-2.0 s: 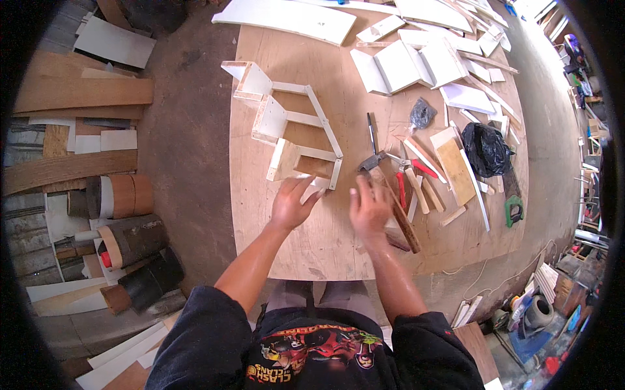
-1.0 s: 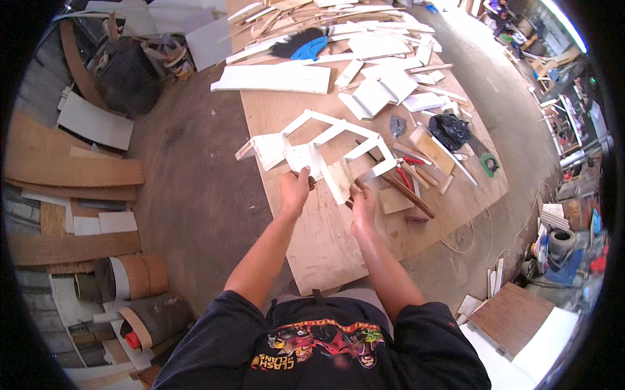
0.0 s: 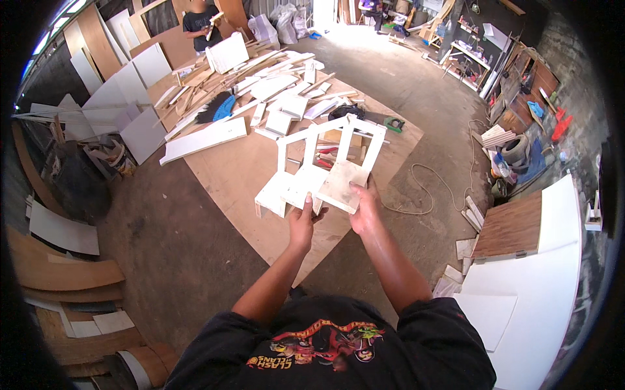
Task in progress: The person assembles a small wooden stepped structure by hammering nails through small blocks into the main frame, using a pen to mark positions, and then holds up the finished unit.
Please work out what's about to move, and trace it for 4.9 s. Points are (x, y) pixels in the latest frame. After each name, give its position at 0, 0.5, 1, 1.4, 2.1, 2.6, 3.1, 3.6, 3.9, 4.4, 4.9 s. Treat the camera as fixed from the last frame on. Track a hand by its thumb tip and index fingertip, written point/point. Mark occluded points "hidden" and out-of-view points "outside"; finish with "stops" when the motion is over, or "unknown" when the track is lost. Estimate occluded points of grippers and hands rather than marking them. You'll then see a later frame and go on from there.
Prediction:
stepped wooden shelf with white railing: (317, 171) (326, 194) (299, 206) (293, 209) (287, 213) (267, 208) (281, 200) (278, 201) (276, 202) (280, 200) (283, 193)
left hand: (308, 196)/(315, 196) (313, 227)/(318, 217) (284, 234)/(291, 225) (260, 225)/(271, 218) (257, 231)/(269, 226) (257, 228)/(259, 227) (268, 215)/(269, 218) (274, 203)/(271, 215) (275, 197)/(270, 208) (279, 205)/(279, 209) (279, 203)/(281, 204)
right hand: (351, 184)/(360, 166) (354, 220)/(372, 197) (327, 232)/(351, 210) (321, 220)/(326, 205) (322, 229)/(327, 218) (322, 225)/(330, 215) (325, 217)/(326, 207) (324, 217)/(324, 212) (327, 218)/(329, 212) (336, 225)/(342, 218) (334, 212)/(341, 208)

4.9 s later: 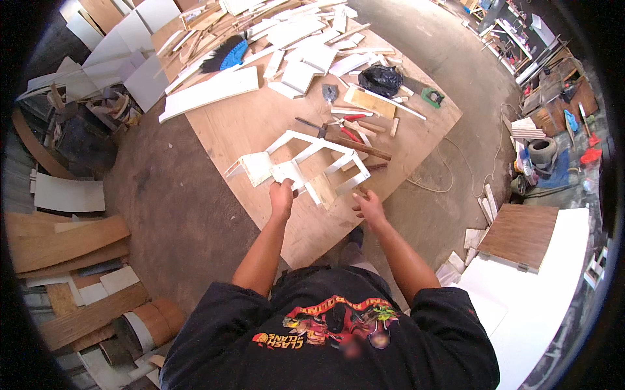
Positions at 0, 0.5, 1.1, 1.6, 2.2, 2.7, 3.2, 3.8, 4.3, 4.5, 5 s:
stepped wooden shelf with white railing: (296, 168) (303, 149) (370, 132) (484, 167) (546, 213) (570, 210) (588, 226) hidden hidden hidden hidden
left hand: (290, 179)/(293, 178) (292, 170)/(295, 166) (362, 157)/(357, 148) (473, 185)/(467, 178) (503, 185)/(504, 189) (547, 183)/(545, 188) (574, 203)/(571, 208) (597, 214)/(594, 220) (603, 206)/(600, 213) unknown
right hand: (353, 195)/(361, 188) (350, 181)/(360, 170) (397, 190)/(414, 168) (495, 222)/(510, 207) (546, 256)/(557, 250) (568, 248)/(576, 241) (584, 255)/(589, 258) unknown

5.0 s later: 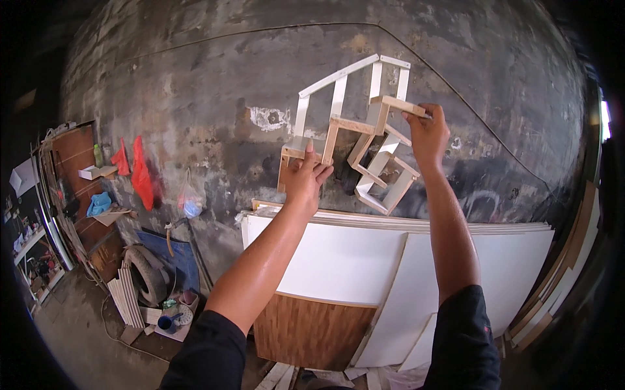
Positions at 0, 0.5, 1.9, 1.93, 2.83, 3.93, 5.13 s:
stepped wooden shelf with white railing: (347, 117) (351, 72) (349, 57) (349, 57) (351, 44) stops
left hand: (310, 143)/(311, 158) (326, 83)/(330, 95) (332, 70)/(335, 82) (332, 71)/(335, 83) (332, 54)/(334, 67) (339, 59)/(343, 72) (351, 74)/(343, 79)
right hand: (408, 112)/(421, 108) (402, 67)/(412, 62) (393, 54)/(402, 46) (393, 54)/(402, 46) (392, 44)/(403, 34) (392, 50)/(408, 37) (391, 49)/(406, 30)

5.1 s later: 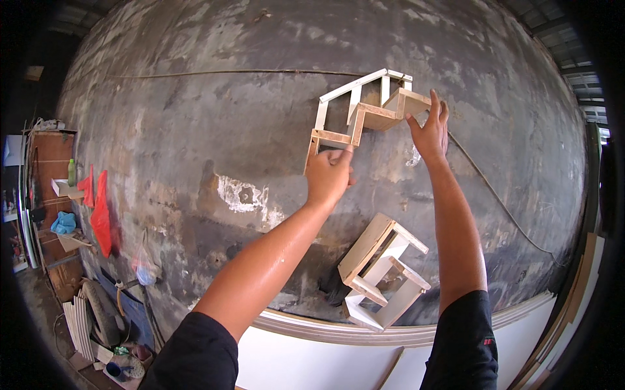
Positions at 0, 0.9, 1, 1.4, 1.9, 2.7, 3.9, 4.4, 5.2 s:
left hand: (358, 149)/(345, 154) (319, 154)/(311, 142) (320, 154)/(309, 142) (316, 156)/(293, 140) (378, 233)/(368, 209) outside unknown
right hand: (413, 116)/(435, 90) (408, 127)/(421, 90) (407, 129)/(422, 91) (406, 138)/(426, 102) (398, 225)/(436, 178) outside/(524, 376) unknown

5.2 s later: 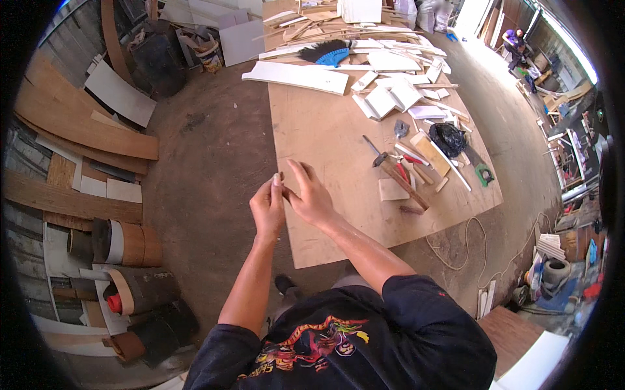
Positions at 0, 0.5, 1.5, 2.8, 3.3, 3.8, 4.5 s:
white zigzag stepped piece without railing: (388, 98) (388, 98) (388, 98) (387, 109) (344, 109) (297, 112) (312, 124)
left hand: (276, 178)/(281, 177) (293, 168)/(298, 178) (324, 115)/(328, 130) (356, 117)/(356, 123) (308, 119)/(309, 122) (260, 117)/(263, 121) (283, 117)/(286, 124)
right hand: (286, 189)/(289, 159) (297, 181)/(307, 158) (321, 123)/(340, 117) (394, 124)/(392, 129) (346, 138)/(345, 135) (347, 137)/(343, 139) (351, 140)/(348, 145)

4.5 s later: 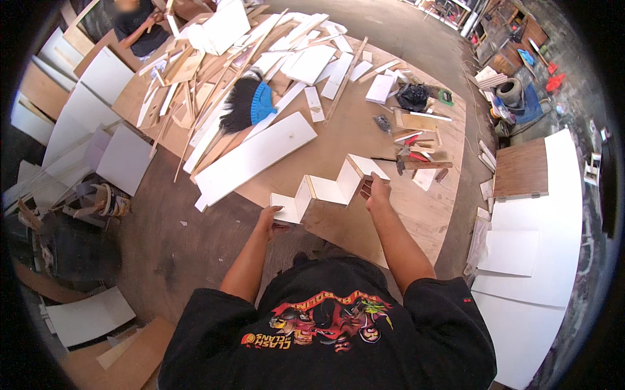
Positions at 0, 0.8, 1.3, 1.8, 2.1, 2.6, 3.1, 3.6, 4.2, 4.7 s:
white zigzag stepped piece without railing: (328, 189) (339, 171) (336, 177) (352, 189) (387, 199) (498, 230) (533, 228) (547, 190) (559, 153) (561, 116)
left hand: (281, 205)/(284, 206) (296, 162)/(289, 167) (300, 170)/(299, 180) (303, 178)/(309, 178) (334, 163)/(343, 162) (482, 186)/(486, 176) (531, 191)/(531, 187) (544, 157)/(544, 156) (559, 127)/(560, 129) (561, 97)/(561, 101)
right hand: (372, 171)/(369, 176) (387, 176)/(393, 181) (381, 192)/(384, 185) (393, 230)/(402, 222) (403, 262)/(415, 255) (467, 285)/(483, 285) (493, 276)/(522, 279) (515, 235)/(540, 237) (534, 185)/(553, 191) (547, 143)/(561, 151)

